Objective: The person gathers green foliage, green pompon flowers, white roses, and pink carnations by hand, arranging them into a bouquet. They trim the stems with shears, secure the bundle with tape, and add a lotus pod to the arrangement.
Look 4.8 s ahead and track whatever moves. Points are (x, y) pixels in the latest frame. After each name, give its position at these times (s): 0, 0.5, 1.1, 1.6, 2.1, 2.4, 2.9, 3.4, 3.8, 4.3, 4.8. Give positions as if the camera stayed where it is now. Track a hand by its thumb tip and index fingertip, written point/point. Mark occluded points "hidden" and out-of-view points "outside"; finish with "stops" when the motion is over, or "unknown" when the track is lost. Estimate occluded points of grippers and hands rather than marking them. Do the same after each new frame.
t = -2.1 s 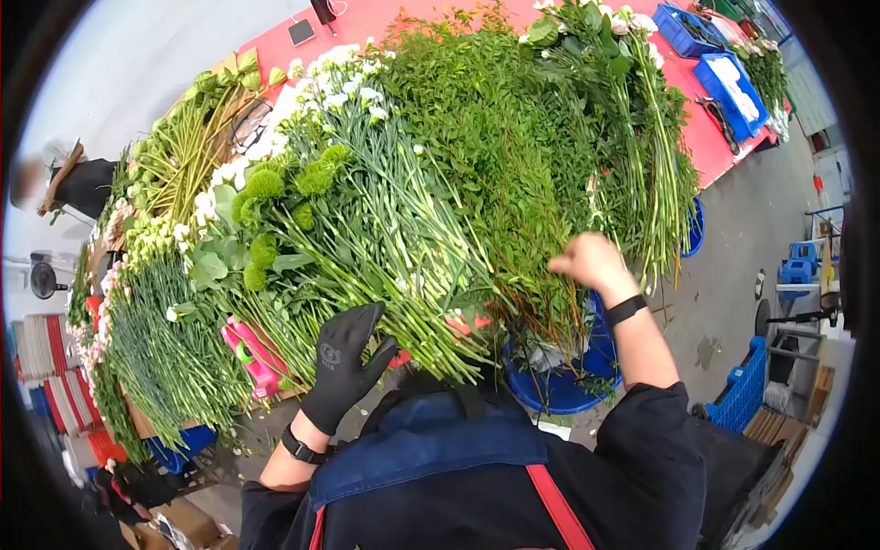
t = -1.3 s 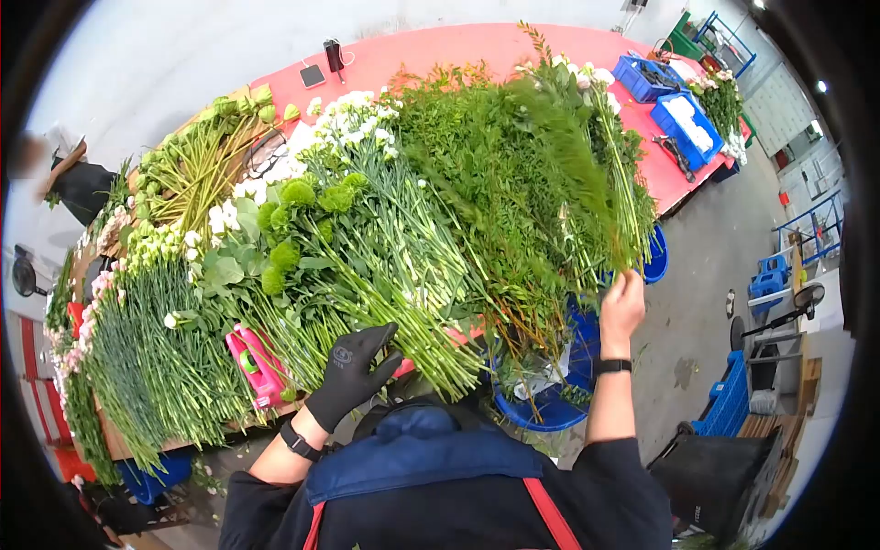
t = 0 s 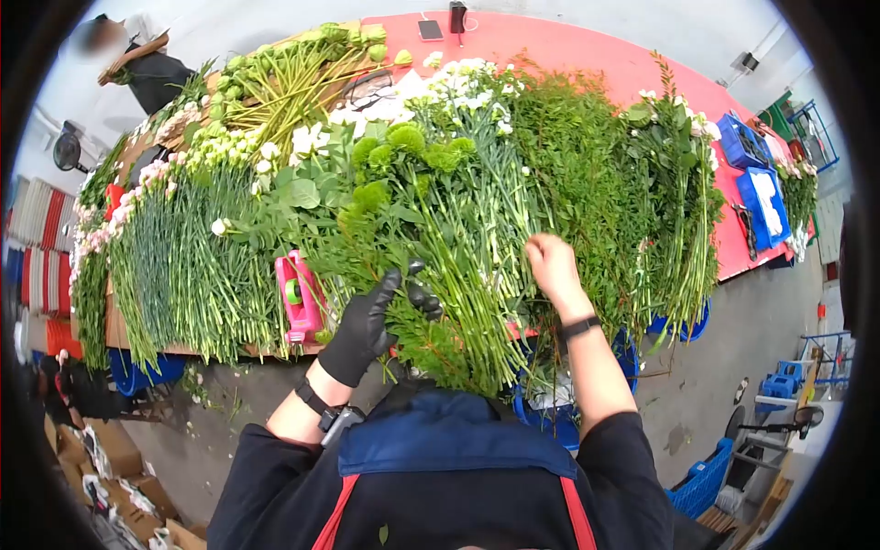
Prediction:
bouquet of green foliage and mixed flowers: (399, 296) (385, 302) (401, 304) (412, 312) (406, 312) (431, 311) (399, 332) (332, 355) (294, 359) (270, 369) (249, 372)
white spray carnation stem: hidden hidden (517, 189) (522, 195) (551, 209) (545, 262) (426, 340) (319, 340) (278, 350) (256, 362) (242, 374)
green pompon flower: hidden hidden hidden hidden hidden hidden (396, 148) (396, 148) (360, 159) (195, 257) (152, 326)
left hand: (389, 270)/(417, 268) (380, 288)/(402, 289) (401, 300)/(420, 296) (411, 304)/(438, 300) (407, 303)/(435, 300) (427, 300)/(451, 292) (401, 342)/(424, 307) (337, 365)/(351, 334) (279, 354)/(306, 341) (262, 374)/(276, 350) (222, 364)/(228, 344)
right hand: (530, 245)/(530, 243) (464, 228)/(470, 233) (519, 215)/(522, 216) (517, 229)/(526, 229) (578, 301)/(579, 309) (566, 400)/(566, 401) (501, 423)/(505, 422) (450, 273)/(456, 268) (449, 266)/(456, 261) (316, 363)/(312, 354) (320, 389)/(321, 385)

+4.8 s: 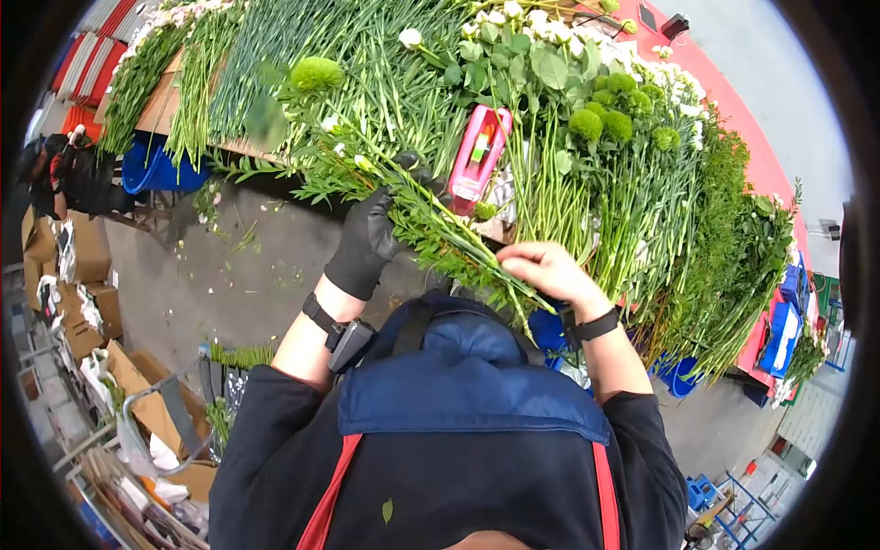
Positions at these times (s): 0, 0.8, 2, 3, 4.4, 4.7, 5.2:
bouquet of green foliage and mixed flowers: (406, 206) (463, 246) (393, 213) (327, 109) (363, 113) (355, 123) (350, 121)
white spray carnation stem: (413, 203) (464, 239) hidden hidden hidden hidden hidden
green pompon flower: (316, 76) (384, 114) (310, 102) (284, 26) (315, 25) (303, 33) (297, 36)
white rose with leaves: hidden hidden (559, 81) (481, 4) (537, 35) (462, 61) (472, 73)
white rose with leaves: hidden hidden hidden hidden hidden (543, 61) (555, 75)
left hand: (391, 178)/(410, 159) (443, 206)/(468, 184) (427, 202)/(445, 183) (336, 84)/(373, 92) (382, 88)/(413, 96) (372, 97)/(398, 100) (366, 99)/(390, 100)
right hand: (507, 266)/(501, 261) (575, 307)/(573, 304) (437, 297)/(447, 276) (497, 157)/(497, 157) (521, 192)/(515, 190) (510, 164)/(512, 164) (557, 150)/(567, 151)

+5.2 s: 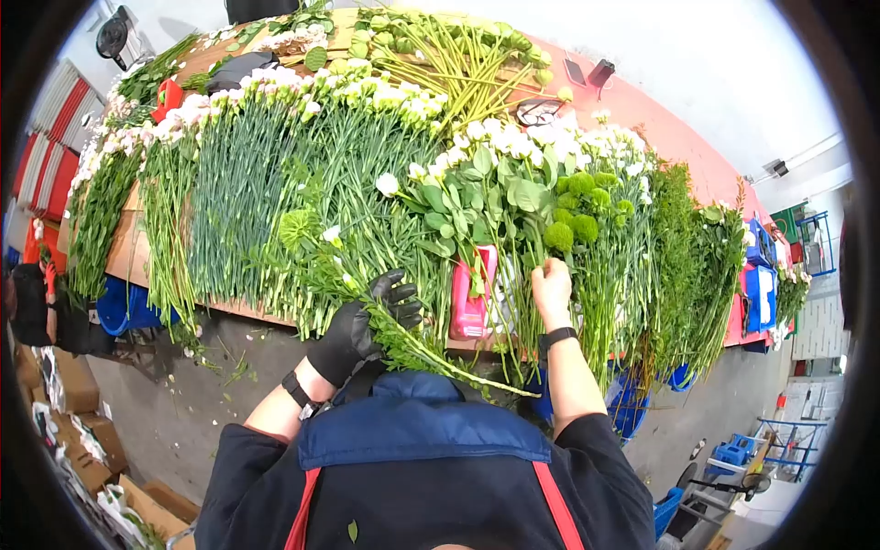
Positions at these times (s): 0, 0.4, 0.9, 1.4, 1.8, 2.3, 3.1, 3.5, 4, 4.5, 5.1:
bouquet of green foliage and mixed flowers: (371, 305) (377, 305) (395, 303) (352, 316) (264, 304) (199, 277) (248, 246) (239, 248) (245, 246) (244, 254) (164, 269)
green pompon flower: (298, 228) (305, 226) (322, 221) (274, 260) (200, 252) (162, 234) (198, 195) (183, 211) (190, 205) (191, 209) (132, 226)
white rose with leaves: (529, 206) (530, 227) (412, 253) (337, 280) (230, 259) (167, 240) (230, 195) (220, 196) (228, 192) (225, 200) hidden
green lotus pod on stem: hidden hidden hidden hidden hidden hidden (538, 70) (538, 70) (548, 79) outside (99, 75)
left hand: (382, 283)/(399, 274) (388, 283)/(410, 277) (428, 323)/(436, 298) (393, 350)/(396, 318) (276, 302)/(300, 285) (204, 275)/(227, 269) (262, 247)/(275, 239) (247, 243)/(260, 240) (256, 243)/(269, 238) (254, 244)/(271, 241) (174, 296)/(186, 274)
right hand: (538, 267)/(546, 264) (561, 331)/(557, 332) (474, 349)/(472, 344) (415, 359)/(421, 352) (322, 250)/(336, 253) (331, 228)/(334, 228) (473, 67)/(466, 76) (463, 70)/(457, 75) (492, 105)/(498, 110) (476, 31)/(474, 37) (253, 246)/(256, 239)

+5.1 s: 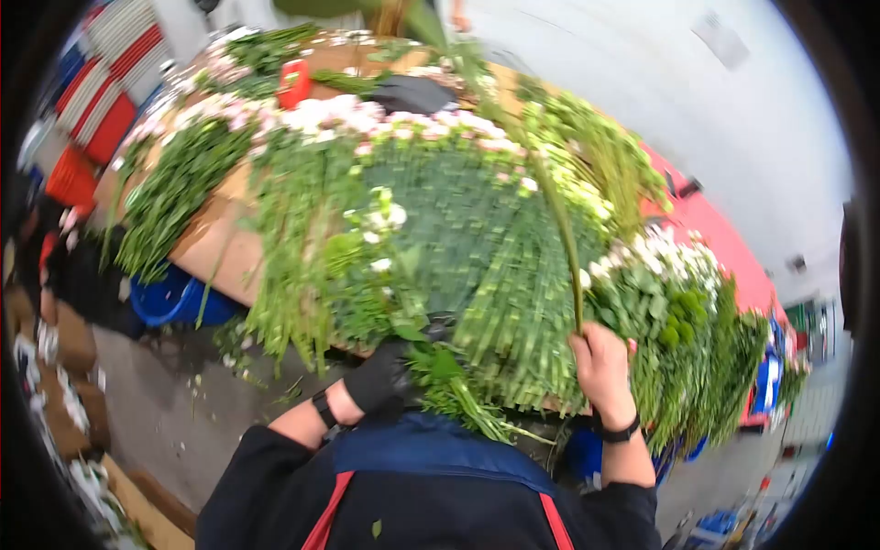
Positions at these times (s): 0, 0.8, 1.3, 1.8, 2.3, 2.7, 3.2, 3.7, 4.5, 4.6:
bouquet of green foliage and mixed flowers: (406, 330) (340, 330) (383, 348) (426, 371) (397, 346) (344, 333) (324, 324) (325, 312) (343, 318) (332, 316)
green pompon flower: (341, 254) (282, 268) (356, 283) (416, 303) hidden hidden hidden hidden hidden hidden
green lotus pod on stem: (330, 4) (301, 238) (379, 276) (458, 309) (378, 256) (299, 234) (271, 232) (272, 224) (291, 228) (282, 227)
pink carnation: hidden hidden hidden hidden hidden (525, 185) (522, 188) (600, 174) (544, 187) (476, 204)
left hand: (438, 371)/(448, 344) (355, 356)/(371, 348) (403, 385)/(410, 354) (415, 416)/(436, 403) (403, 379)/(420, 369) (363, 333)/(388, 341) (340, 321)/(359, 328) (338, 317)/(352, 324) (364, 336)/(384, 327) (359, 324)/(380, 318)
right hand: (573, 339)/(578, 333) (433, 445)/(433, 438) (361, 311)/(370, 302) (523, 432)/(518, 432) (421, 427)/(423, 423) (477, 262)/(480, 269) (470, 263)/(477, 268) (557, 255)/(561, 256) (523, 330)/(527, 334) (476, 354)/(483, 364)

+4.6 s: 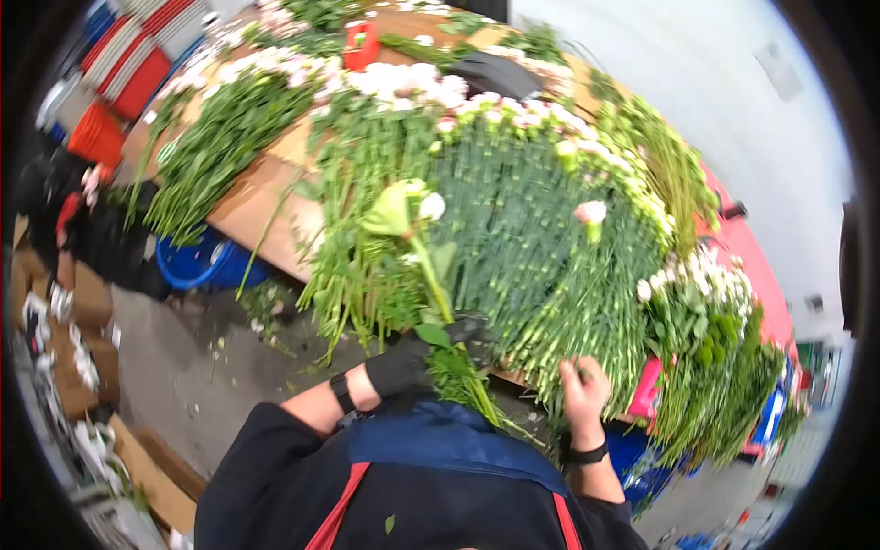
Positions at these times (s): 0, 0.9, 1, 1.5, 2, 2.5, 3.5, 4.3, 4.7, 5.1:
bouquet of green foliage and mixed flowers: (433, 316) (324, 327) (304, 338) (252, 371) (260, 354) (297, 334) (511, 367) (615, 440) (620, 447) (622, 439)
green pompon flower: hidden (259, 289) (242, 308) (191, 351) (199, 323) (227, 285) hidden hidden hidden hidden
green lotus pod on stem: (390, 212) (276, 241) (260, 261) (186, 316) (197, 288) (239, 245) (515, 258) hidden hidden hidden
pale pink lisianthus stem: hidden hidden (348, 177) (404, 160) (398, 141) (324, 207) (521, 337) (649, 447) (633, 452) (626, 443)
left hand: (470, 330)/(484, 321) (367, 372)/(369, 344) (350, 378)/(351, 350) (267, 357)/(277, 344) (273, 343)/(287, 334) (311, 331)/(327, 324) (537, 390)/(543, 376) (627, 458)/(632, 452) (624, 459)/(626, 444) (625, 455)/(627, 436)
right hand: (566, 363)/(571, 373) (377, 379)/(360, 349) (356, 383)/(346, 362) (400, 210)/(407, 211) (406, 201)/(414, 200) (438, 340)/(440, 335) (516, 428)/(540, 400) (622, 473)/(632, 456) (676, 449)/(676, 443) (661, 404)/(658, 404)

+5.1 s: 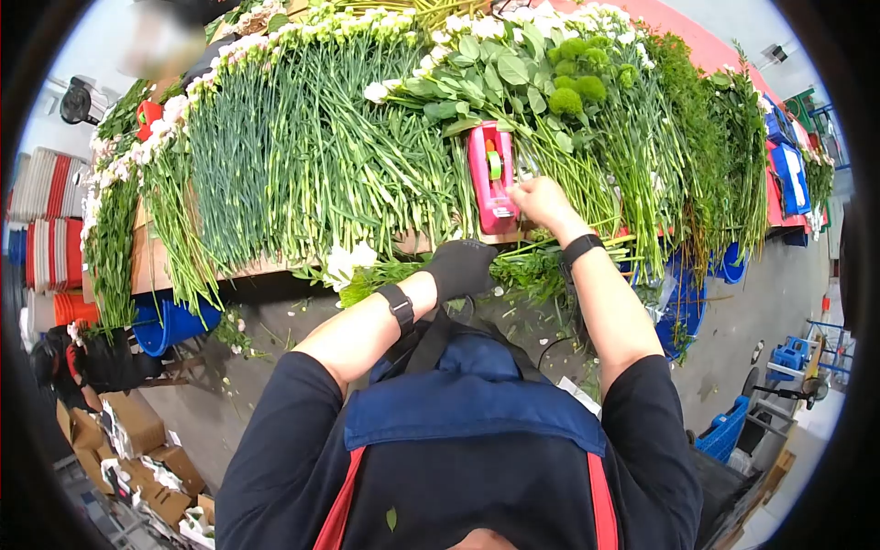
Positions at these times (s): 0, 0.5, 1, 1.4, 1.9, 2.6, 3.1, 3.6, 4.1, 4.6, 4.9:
bouquet of green foliage and mixed flowers: (474, 268) (497, 262) (513, 276) (521, 279) (484, 259) (530, 299) (544, 249) (677, 158) (783, 151) (772, 167) (772, 167)
left hand: (493, 289)/(487, 261) (508, 285)/(495, 271) (527, 305)/(507, 276) (531, 308)/(507, 283) (487, 270)/(471, 253) (505, 307)/(484, 313) (521, 269)/(515, 227) (720, 217)/(739, 210) (693, 191)/(707, 174) (675, 202)/(684, 178) (679, 208)/(689, 187)
right hand: (515, 193)/(519, 197) (518, 289)/(516, 291) (515, 247)/(518, 239) (515, 243)/(515, 229) (498, 282)/(495, 293) (522, 283)/(508, 258) (535, 290)/(522, 280) (692, 300)/(703, 291) (775, 192)/(779, 203) (732, 186)/(733, 179) (729, 180)/(726, 175)

